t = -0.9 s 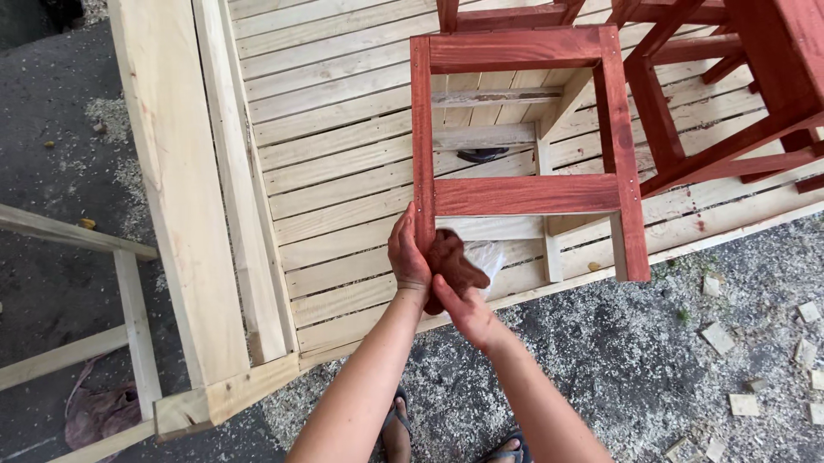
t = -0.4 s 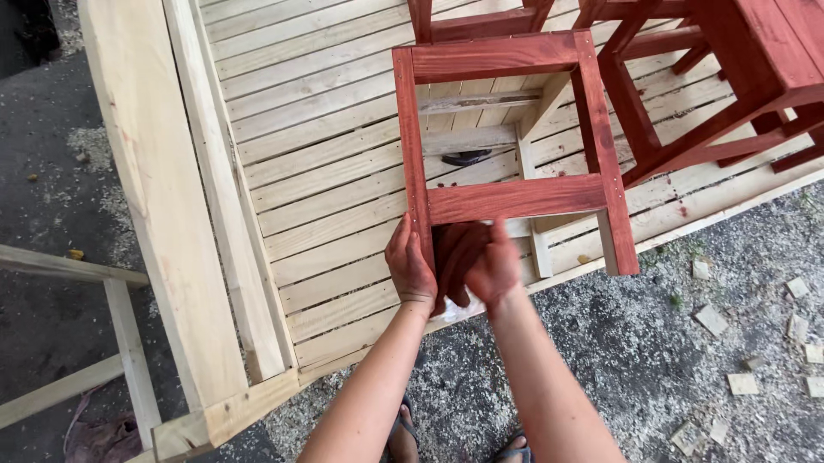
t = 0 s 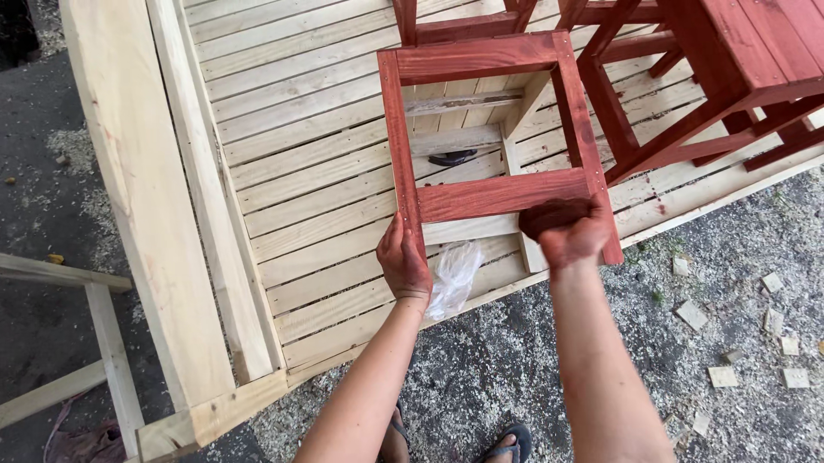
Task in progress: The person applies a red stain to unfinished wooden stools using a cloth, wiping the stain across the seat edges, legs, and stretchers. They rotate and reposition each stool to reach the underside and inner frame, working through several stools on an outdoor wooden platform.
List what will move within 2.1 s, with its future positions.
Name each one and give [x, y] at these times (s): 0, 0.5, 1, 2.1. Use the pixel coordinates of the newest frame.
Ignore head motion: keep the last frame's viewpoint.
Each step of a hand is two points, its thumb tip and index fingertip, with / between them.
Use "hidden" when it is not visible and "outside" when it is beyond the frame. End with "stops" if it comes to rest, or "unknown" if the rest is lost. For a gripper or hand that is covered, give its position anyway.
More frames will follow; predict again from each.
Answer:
partly red-stained wooden stool: [492, 147] [494, 137] [486, 134] [478, 126]
dark red staining cloth: [551, 219] [462, 225] [533, 199] [555, 248]
left hand: [407, 232]/[398, 214] [427, 228]/[411, 210] [421, 223]/[403, 207] [411, 205]/[387, 194]
right hand: [595, 192]/[572, 181] [499, 193]/[474, 190] [555, 168]/[542, 167] [605, 206]/[587, 190]

